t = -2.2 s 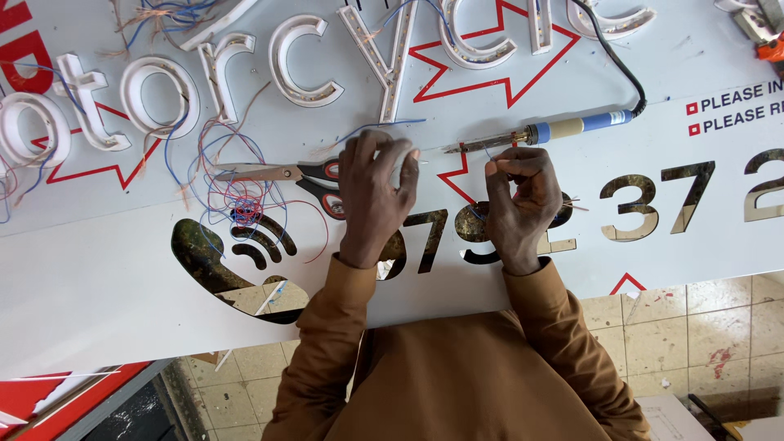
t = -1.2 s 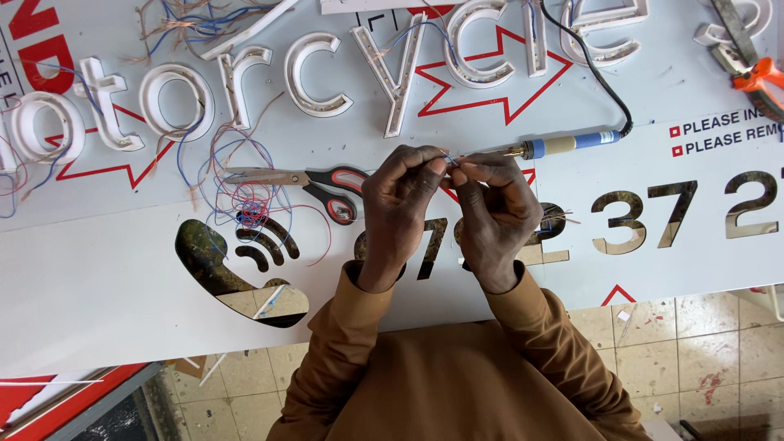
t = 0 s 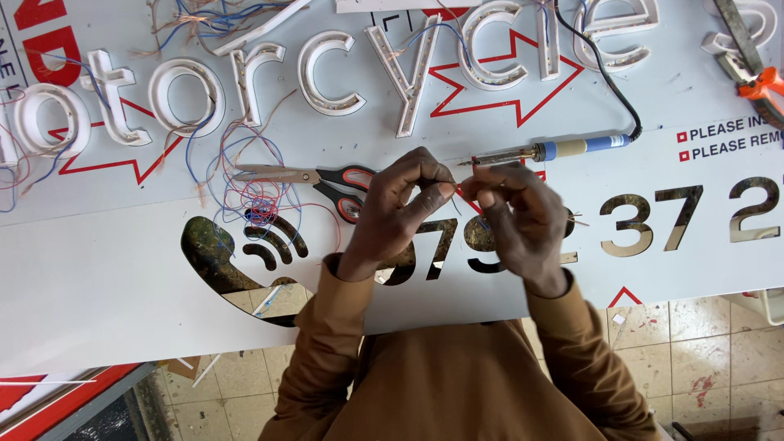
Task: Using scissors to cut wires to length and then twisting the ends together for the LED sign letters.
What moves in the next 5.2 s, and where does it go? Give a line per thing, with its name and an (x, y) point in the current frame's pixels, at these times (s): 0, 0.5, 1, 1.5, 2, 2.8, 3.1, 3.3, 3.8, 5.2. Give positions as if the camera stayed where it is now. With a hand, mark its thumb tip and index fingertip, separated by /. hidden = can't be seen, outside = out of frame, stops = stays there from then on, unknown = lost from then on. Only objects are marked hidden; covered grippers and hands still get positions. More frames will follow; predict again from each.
thin blue wire piece: (439, 184) (431, 199) (433, 200) (433, 204) (428, 208) (433, 206) (434, 212) (416, 181) (408, 170) (416, 202)
short blue wire piece: (456, 201) (445, 200) (444, 201) (445, 206) (439, 210) (443, 207) (444, 211) (444, 210) (443, 207) (433, 202)
left hand: (451, 182)/(456, 184) (444, 201)/(447, 204) (446, 203)/(447, 206) (445, 206)/(448, 210) (443, 211)/(447, 216) (444, 209)/(448, 204) (441, 210)/(449, 212) (438, 217)/(450, 226) (438, 203)/(443, 204) (431, 202)/(433, 202)
right hand: (482, 197)/(475, 177) (467, 203)/(446, 197) (459, 203)/(451, 204) (473, 206)/(458, 209) (464, 213)/(448, 216) (462, 204)/(457, 204) (457, 211)/(454, 214) (460, 223)/(455, 236) (455, 212)/(451, 200) (448, 201)/(441, 200)

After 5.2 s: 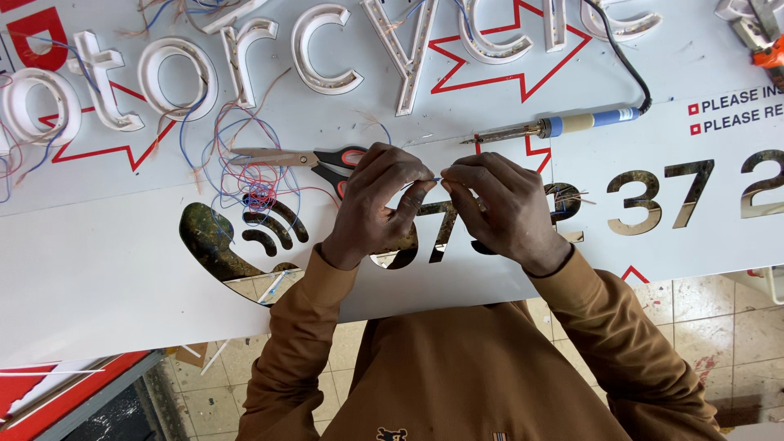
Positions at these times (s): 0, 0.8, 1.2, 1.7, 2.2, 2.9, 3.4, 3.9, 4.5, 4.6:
thin blue wire piece: (416, 180) (379, 143) (381, 141) (424, 185) (424, 190) (416, 194) (418, 197) stops
left hand: (432, 179)/(435, 179) (422, 180)/(433, 182) (430, 180)/(433, 183) (431, 181)/(436, 185) (433, 194)/(431, 190) (439, 198)/(433, 176) (442, 193)/(443, 190) stops
right hand: (450, 178)/(443, 178) (462, 186)/(450, 185) (448, 180)/(446, 184) (448, 179)/(442, 185) (452, 185)/(446, 190) stops

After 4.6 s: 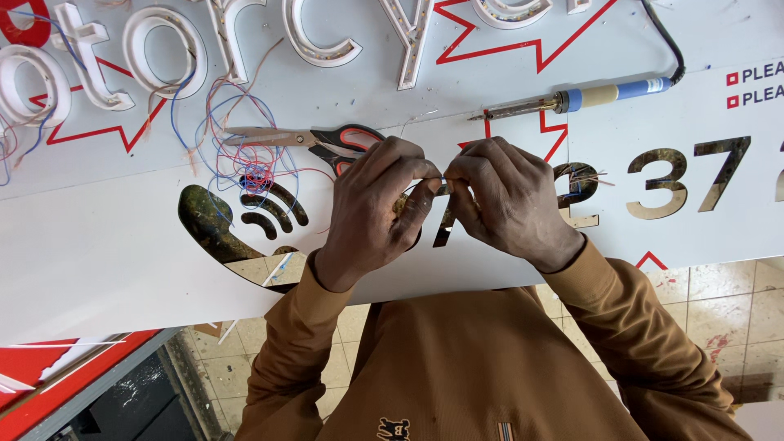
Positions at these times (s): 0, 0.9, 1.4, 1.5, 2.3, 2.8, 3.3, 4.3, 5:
blue-handled soldering iron: (572, 100) (572, 100) (572, 100) (572, 100) (572, 100) (572, 100) (572, 100) (558, 150) (554, 144)
thin blue wire piece: (423, 181) (423, 189) (433, 199) (432, 191) (419, 197) (369, 120) (341, 119) (376, 122) (383, 111)
short blue wire piece: (440, 179) (441, 188) (446, 198) (442, 190) (433, 197) hidden hidden hidden hidden
left hand: (438, 177)/(439, 178) (434, 187)/(440, 189) (437, 196)/(444, 194) (435, 195)/(446, 197) (432, 194)/(436, 195) (417, 145)/(430, 150) (399, 130)/(401, 136) (428, 125)/(429, 124) (429, 121)/(428, 124)
right hand: (458, 168)/(450, 173) (463, 182)/(453, 186) (463, 189)/(456, 195) (464, 192)/(455, 200) (448, 187)/(448, 197) (443, 149)/(440, 157) (518, 128)/(513, 127) (565, 161)/(566, 157) (562, 157)/(553, 160)

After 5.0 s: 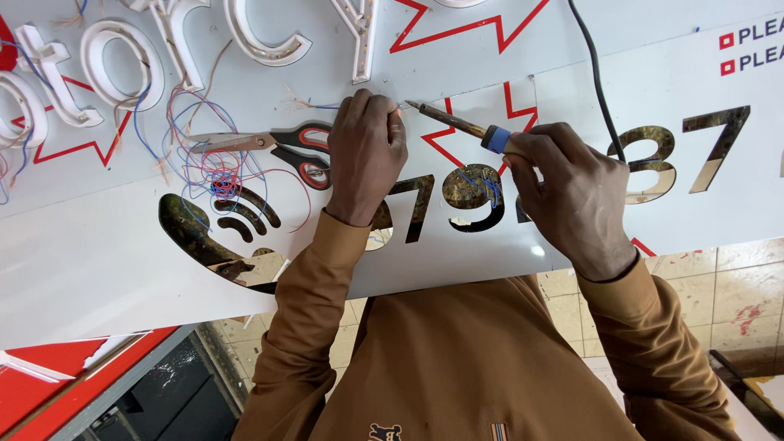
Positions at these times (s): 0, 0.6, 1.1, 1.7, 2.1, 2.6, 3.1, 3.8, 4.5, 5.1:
blue-handled soldering iron: (499, 140) (499, 131) (504, 122) (505, 116) (504, 116) (525, 99) (536, 63) (431, 109) (342, 127) (379, 101)
thin blue wire piece: (339, 108) (338, 110) (338, 110) (340, 111) (340, 111) (375, 119) (304, 114) (333, 125) (344, 135) (339, 134)
short blue wire piece: hidden (385, 114) (383, 115) (382, 116) (382, 117) (382, 117) (373, 124) (355, 138) (364, 147) (377, 135)
left hand: (390, 114)/(387, 118) (391, 115)/(389, 113) (390, 113)/(387, 116) (390, 115)/(390, 115) (391, 116)/(389, 115) (390, 113)/(390, 111) (372, 108)/(376, 106) (324, 127)/(328, 114) (347, 144)/(351, 135) (353, 141)/(349, 128)
right hand: (525, 147)/(514, 151) (517, 141)/(510, 147) (510, 136)/(512, 138) (514, 131)/(515, 135) (514, 132)/(513, 135) (532, 127)/(542, 112) (563, 109)/(548, 107) (497, 149)/(456, 136) (378, 149)/(382, 144) (415, 129)/(418, 120)

